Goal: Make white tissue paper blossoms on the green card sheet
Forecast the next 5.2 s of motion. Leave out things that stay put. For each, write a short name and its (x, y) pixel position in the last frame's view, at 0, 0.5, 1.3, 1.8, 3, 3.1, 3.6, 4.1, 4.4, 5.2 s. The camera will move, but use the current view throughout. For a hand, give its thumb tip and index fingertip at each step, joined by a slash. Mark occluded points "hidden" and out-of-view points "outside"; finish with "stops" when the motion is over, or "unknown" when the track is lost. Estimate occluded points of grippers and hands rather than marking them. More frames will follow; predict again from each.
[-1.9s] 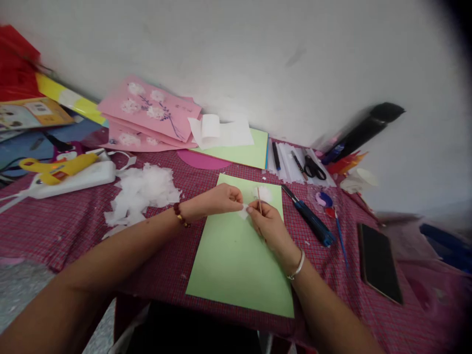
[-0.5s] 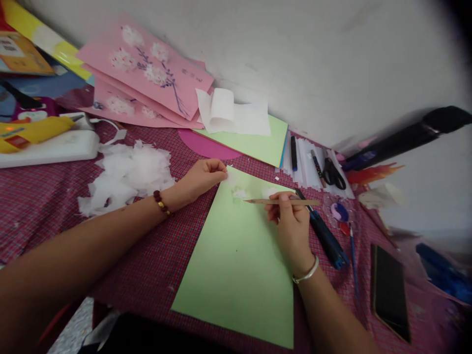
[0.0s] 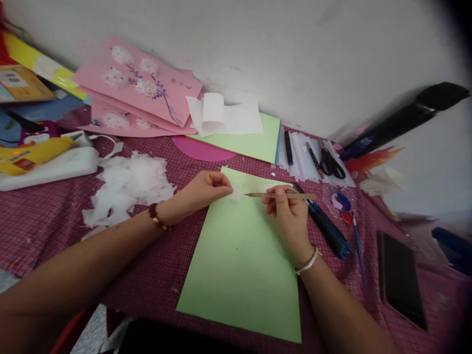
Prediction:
wooden pointed stick: (280, 196) (275, 201) (282, 198) (268, 204) (274, 198) (275, 199) (268, 195) (282, 196) (278, 196) (274, 197)
small white tissue piece: hidden hidden hidden hidden (185, 196) (210, 198) (229, 191) (229, 201) stops
left hand: (234, 191)/(230, 194) (235, 194)/(232, 199) (225, 174)/(223, 177) (144, 149)/(126, 170) (184, 196)/(182, 197) (204, 197)/(203, 198) (221, 195)/(220, 196) (220, 196)/(221, 197) stops
right hand: (278, 188)/(268, 193) (270, 195)/(261, 201) (272, 190)/(262, 196) (264, 195)/(258, 203) (272, 191)/(265, 198) (272, 191)/(264, 197) (263, 190)/(258, 192) (279, 187)/(272, 193) (276, 187)/(268, 194) (276, 188)/(268, 195)

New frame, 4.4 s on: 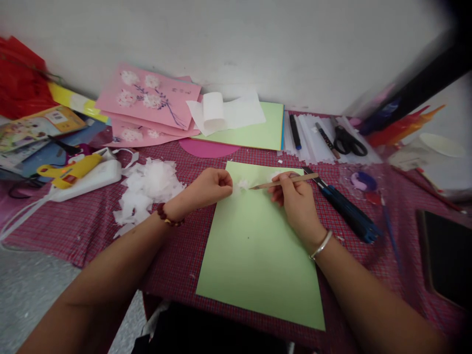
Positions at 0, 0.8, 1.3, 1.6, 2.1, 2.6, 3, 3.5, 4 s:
wooden pointed stick: (284, 182) (280, 183) (283, 180) (296, 180) (281, 182) (280, 181) (287, 181) (283, 184) (283, 185)
small white tissue piece: (236, 192) (233, 191) (249, 185) (251, 188) (244, 184) hidden hidden hidden hidden
left hand: (228, 191)/(229, 193) (225, 191)/(227, 193) (243, 188)/(241, 191) (244, 187)/(243, 190) (239, 173)/(240, 169) (223, 173)/(215, 187) (224, 177)/(211, 186) (159, 159)/(157, 164) (173, 194)/(176, 197)
right hand: (280, 173)/(273, 181) (280, 173)/(274, 182) (278, 172)/(271, 179) (291, 170)/(283, 179) (277, 174)/(270, 183) (274, 174)/(267, 182) (281, 173)/(275, 180) (275, 178)/(272, 183) (273, 180)/(270, 185)

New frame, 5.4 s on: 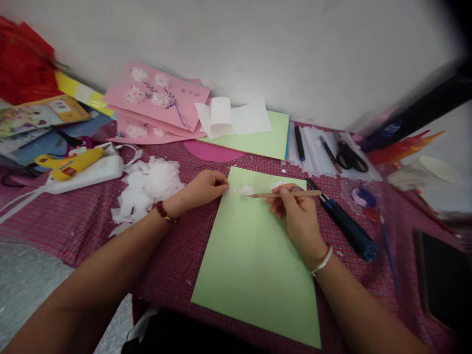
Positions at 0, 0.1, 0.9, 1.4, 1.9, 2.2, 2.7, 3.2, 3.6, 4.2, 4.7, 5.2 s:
wooden pointed stick: (284, 195) (284, 195) (290, 191) (303, 194) (296, 193) (289, 193) (284, 193) (288, 197) (291, 199) (295, 191) (281, 200) (286, 192)
small white tissue piece: (232, 194) (233, 194) (255, 202) (265, 197) (253, 196) (253, 197) (247, 192) hidden hidden hidden hidden hidden
left hand: (226, 188)/(226, 193) (226, 188)/(227, 193) (250, 200)/(247, 206) (258, 196)/(254, 201) (251, 193)/(248, 198) (251, 193)/(247, 199) (230, 184)/(232, 184) (225, 186)/(228, 187) stops
right hand: (279, 187)/(274, 192) (280, 187)/(276, 193) (287, 183)/(281, 189) (298, 185)/(291, 192) (289, 184)/(283, 193) (282, 187)/(275, 194) (276, 187)/(270, 194) (281, 189)/(274, 195) (282, 193)/(275, 199) (286, 186)/(281, 191) (270, 196)/(265, 197) (278, 188)/(274, 191)

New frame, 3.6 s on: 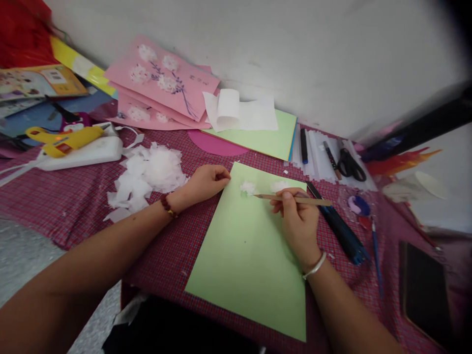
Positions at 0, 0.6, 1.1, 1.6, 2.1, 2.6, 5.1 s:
wooden pointed stick: (293, 200) (297, 192) (283, 199) (288, 192) (296, 192) (292, 195) hidden
left hand: (227, 181)/(230, 184) (226, 182)/(230, 183) (226, 182)/(230, 182) (227, 182)/(230, 183) (181, 133)/(173, 154) (145, 171)/(136, 182) (111, 221)/(119, 221)
right hand: (285, 192)/(276, 198) (288, 186)/(282, 190) (272, 194)/(267, 195) (280, 187)/(276, 190) (283, 188)/(280, 191) (277, 192)/(276, 196) unknown

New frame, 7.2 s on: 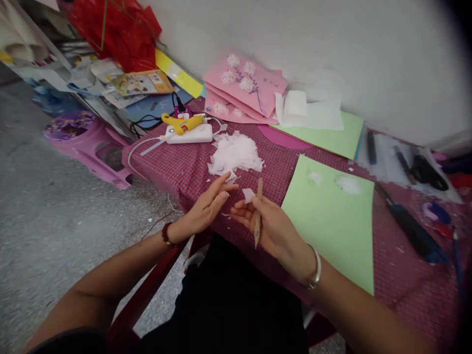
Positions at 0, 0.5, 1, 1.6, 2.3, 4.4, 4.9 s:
wooden pointed stick: (258, 212) (247, 211) (274, 226) (364, 179) (355, 179) hidden hidden
small white tissue piece: (249, 195) (234, 201) (243, 170) (316, 146) (313, 175) hidden hidden
thin torn tissue strip: (227, 215) (225, 223) (239, 225) stops
left hand: (230, 195)/(234, 175) (144, 171)/(166, 184) (244, 173)/(239, 173) (310, 147)/(307, 150) (305, 172)/(306, 177) (262, 134)/(257, 139) (223, 171)/(217, 168)
right hand: (248, 195)/(246, 200) (235, 199)/(234, 204) (261, 209)/(254, 225) (363, 175)/(351, 176) (351, 175)/(342, 175) unknown

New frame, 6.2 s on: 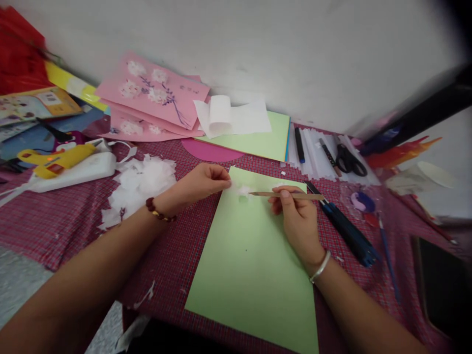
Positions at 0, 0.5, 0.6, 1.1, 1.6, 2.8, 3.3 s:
wooden pointed stick: (286, 195) (286, 199) (286, 197) (283, 198) (282, 193) (295, 201) hidden
small white tissue piece: (235, 189) (232, 187) (234, 187) (236, 189) (245, 193) (246, 192) hidden
left hand: (232, 186)/(229, 188) (225, 184)/(226, 189) (226, 186)/(229, 192) (229, 187)/(231, 189) (242, 193)/(242, 198) (237, 178)/(222, 177) (140, 179)/(127, 198)

